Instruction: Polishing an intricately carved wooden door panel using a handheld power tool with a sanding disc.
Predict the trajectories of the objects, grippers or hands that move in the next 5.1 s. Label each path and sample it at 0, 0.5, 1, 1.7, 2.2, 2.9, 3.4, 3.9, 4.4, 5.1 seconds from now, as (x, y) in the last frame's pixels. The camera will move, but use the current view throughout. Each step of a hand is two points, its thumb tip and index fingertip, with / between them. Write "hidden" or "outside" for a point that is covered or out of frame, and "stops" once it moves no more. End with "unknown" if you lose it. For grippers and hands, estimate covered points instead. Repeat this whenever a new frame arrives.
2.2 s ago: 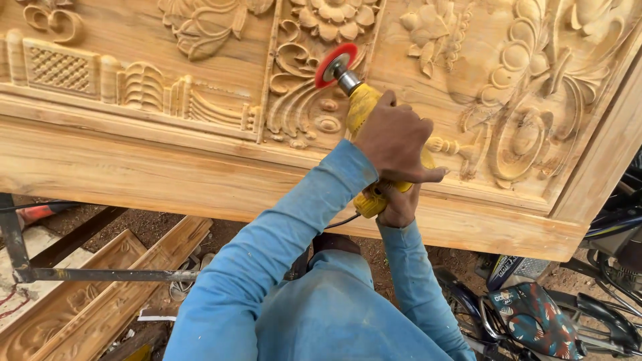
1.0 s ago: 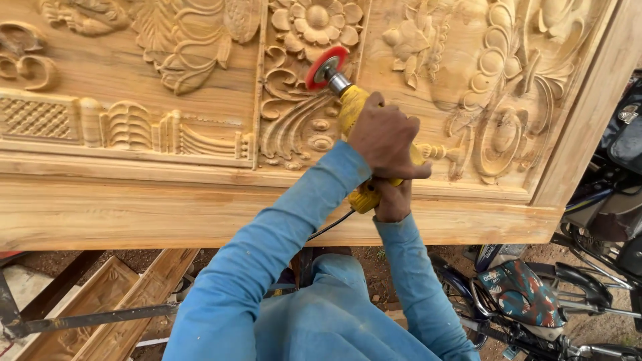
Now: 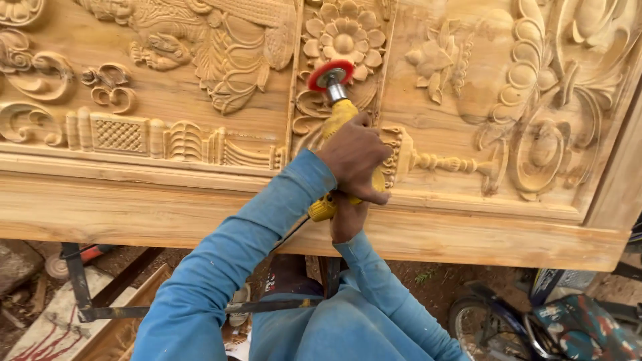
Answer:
yellow power drill with red sanding disc: (351, 140) (394, 159) (330, 176) (323, 141) (328, 160) (330, 171) (296, 89) (314, 98) (255, 97) (366, 206)
left hand: (387, 197)/(363, 165) (434, 214)/(411, 185) (382, 229)/(355, 197) (387, 152)/(353, 134) (371, 166)/(341, 151) (373, 189)/(344, 168) (355, 107)/(320, 87) (365, 123)/(336, 102) (318, 111)/(281, 97) (430, 247)/(402, 219)
right hand: (336, 188)/(346, 173) (386, 208)/(395, 192) (342, 226)/(351, 201) (358, 179)/(355, 164) (376, 195)/(373, 175) (367, 213)/(367, 190) (325, 129)/(329, 111) (344, 140)/(349, 116) (293, 142)/(295, 119) (365, 259)/(368, 237)

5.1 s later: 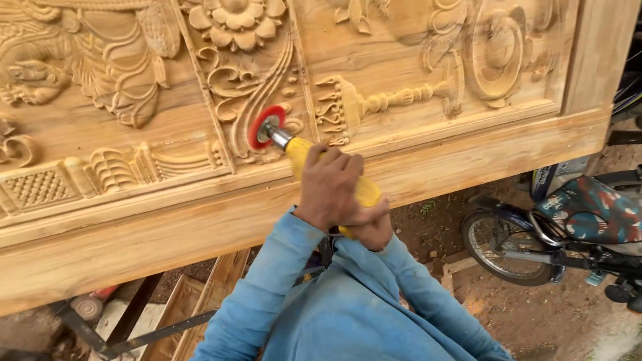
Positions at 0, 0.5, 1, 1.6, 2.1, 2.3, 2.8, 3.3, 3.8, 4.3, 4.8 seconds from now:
yellow power drill with red sanding disc: (321, 171) (390, 158) (399, 181) (379, 181) (376, 185) (371, 193) (366, 201) (350, 204) (387, 193) (368, 185) (399, 173)
left hand: (390, 194)/(354, 175) (457, 198)/(424, 167) (469, 216)/(436, 187) (446, 214)/(411, 191) (431, 229)/(399, 208) (425, 246)/(394, 214) (403, 264)/(383, 233) (383, 271)/(369, 240) (427, 255)/(406, 225) (436, 229)/(409, 204) (469, 226)/(439, 191)
right hand: (342, 222)/(339, 199) (388, 205)/(404, 175) (399, 216)/(417, 193) (388, 219)/(393, 192) (387, 218)/(395, 198) (375, 226)/(379, 213) (361, 231)/(368, 219) (342, 236)/(348, 224) (380, 228)/(384, 217) (364, 225)/(365, 207) (393, 222)/(395, 209)

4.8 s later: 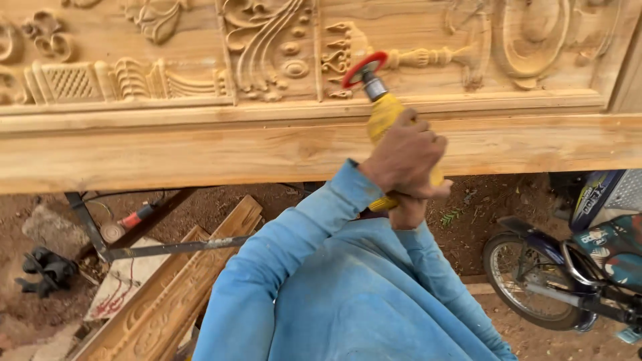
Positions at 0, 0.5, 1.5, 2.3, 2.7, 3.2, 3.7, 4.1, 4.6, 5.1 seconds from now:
yellow power drill with red sanding disc: (396, 135) (443, 154) (397, 209) (407, 220) (386, 207) (298, 174) (283, 109) (381, 124) (387, 95) (366, 97)
left hand: (449, 192)/(426, 151) (418, 182)/(411, 165) (327, 94)/(322, 93) unknown
right hand: (386, 195)/(390, 180) (427, 205)/(445, 176) (370, 256)/(388, 223) (377, 267)/(393, 237) (375, 261)/(384, 221) (342, 208)/(324, 175) (313, 150)/(303, 120) (363, 162)/(367, 149) (370, 121)/(374, 115) (354, 125)/(358, 114)

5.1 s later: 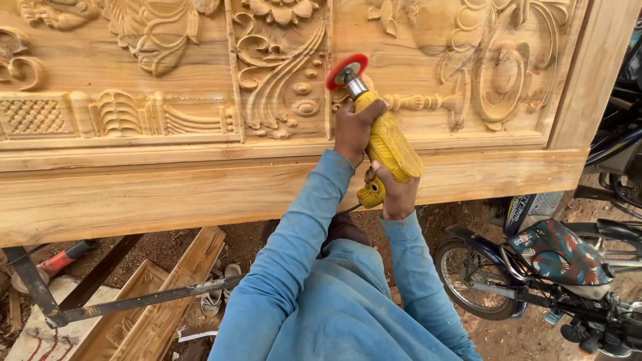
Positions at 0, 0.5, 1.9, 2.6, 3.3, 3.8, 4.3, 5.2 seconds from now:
yellow power drill with red sanding disc: (383, 137) (384, 153) (381, 175) (421, 156) (424, 160) (445, 148) (479, 162) (494, 188)
left hand: (385, 104)/(383, 107) (379, 122)/(377, 124) (382, 146)/(379, 147) (434, 126)/(424, 132) (428, 130)/(426, 134) (452, 119)/(443, 125) (487, 132)/(478, 138) (504, 162)/(493, 163)
right hand: (377, 165)/(377, 153) (372, 179)/(372, 167) (367, 199)/(372, 185) (406, 179)/(411, 168) (411, 185)/(410, 180) (434, 174)/(431, 171) (468, 182)/(466, 173) (482, 205)/(483, 191)

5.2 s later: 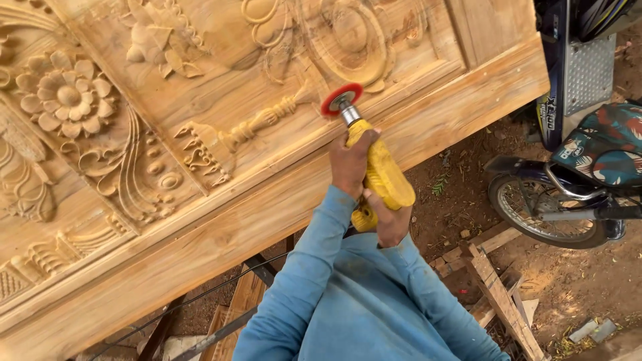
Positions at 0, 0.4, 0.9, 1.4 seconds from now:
yellow power drill with red sanding disc: (376, 164) (375, 151) (370, 154) (361, 163)
left hand: (372, 131)/(369, 134) (374, 121)/(370, 125) (366, 125)/(364, 128) (360, 141)/(354, 137)

